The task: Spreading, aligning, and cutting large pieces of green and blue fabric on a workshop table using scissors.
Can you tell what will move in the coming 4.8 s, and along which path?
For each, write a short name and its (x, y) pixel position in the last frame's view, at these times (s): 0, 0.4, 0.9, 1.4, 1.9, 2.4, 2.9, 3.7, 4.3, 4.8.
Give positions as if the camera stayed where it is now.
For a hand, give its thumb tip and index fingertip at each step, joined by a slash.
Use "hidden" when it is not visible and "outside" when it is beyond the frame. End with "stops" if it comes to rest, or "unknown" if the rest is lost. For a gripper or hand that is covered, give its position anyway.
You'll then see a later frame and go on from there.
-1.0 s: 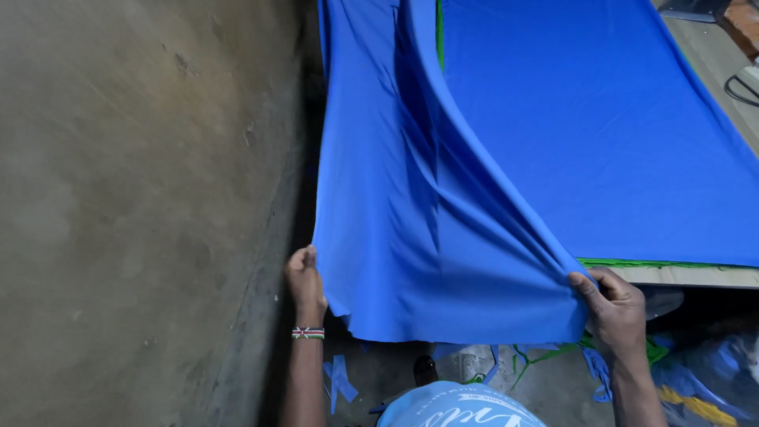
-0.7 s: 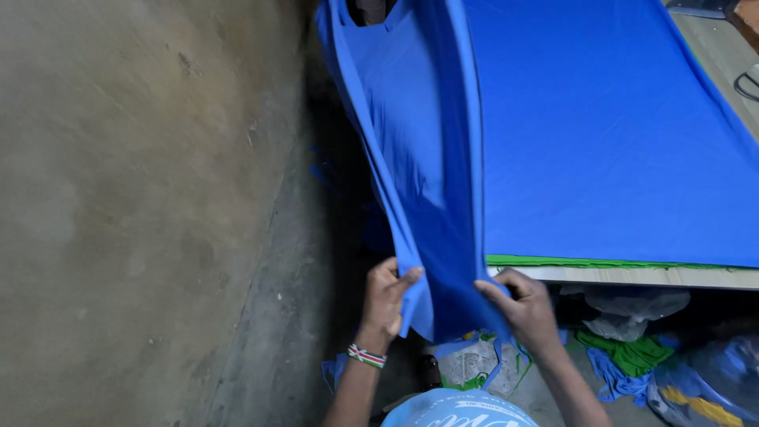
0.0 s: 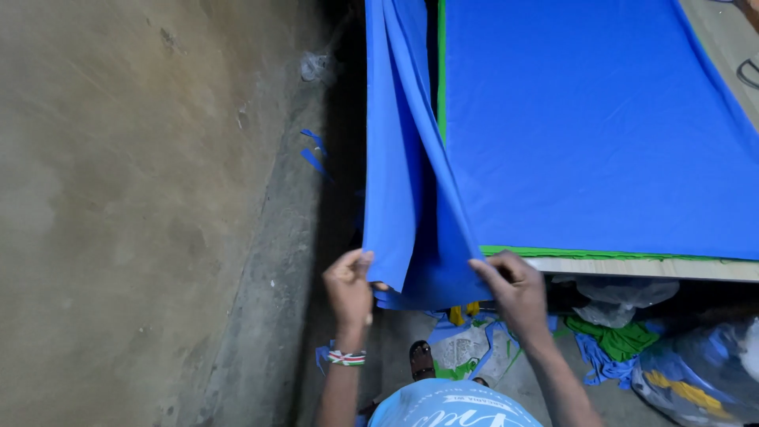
long blue fabric piece: (409, 160) (416, 157) (385, 152) (374, 170) (388, 170) (364, 188) (344, 122) (379, 130) (390, 132) (387, 137)
left hand: (371, 253)/(374, 253) (401, 251)/(404, 247) (413, 261)/(419, 261) (403, 256)/(411, 256) (405, 268)/(408, 272) (324, 243)/(329, 251) (233, 165)/(232, 180) (382, 220)/(375, 219) (370, 228)/(378, 230) (365, 232)/(372, 229)
right hand: (469, 265)/(476, 270) (455, 259)/(457, 255) (422, 268)/(421, 264) (414, 268)/(414, 264) (410, 293)/(416, 295) (419, 298)/(417, 293) (384, 261)/(387, 262) (393, 238)/(400, 242) (382, 230)/(382, 225) (380, 237)/(380, 236)

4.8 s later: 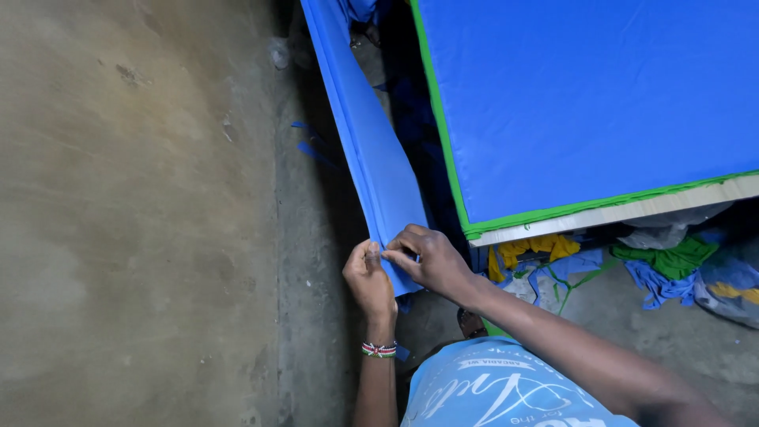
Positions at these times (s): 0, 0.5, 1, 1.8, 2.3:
long blue fabric piece: (365, 140) (363, 136) (380, 144) (396, 157) (397, 161)
left hand: (372, 245)/(378, 239) (380, 267)/(384, 255) (376, 280)/(380, 266) (390, 295)/(397, 288) (375, 300)/(382, 296)
right hand: (386, 252)/(387, 250) (386, 267)/(387, 266) (398, 292)/(395, 291) (405, 309)/(413, 309) (394, 322)/(402, 319)

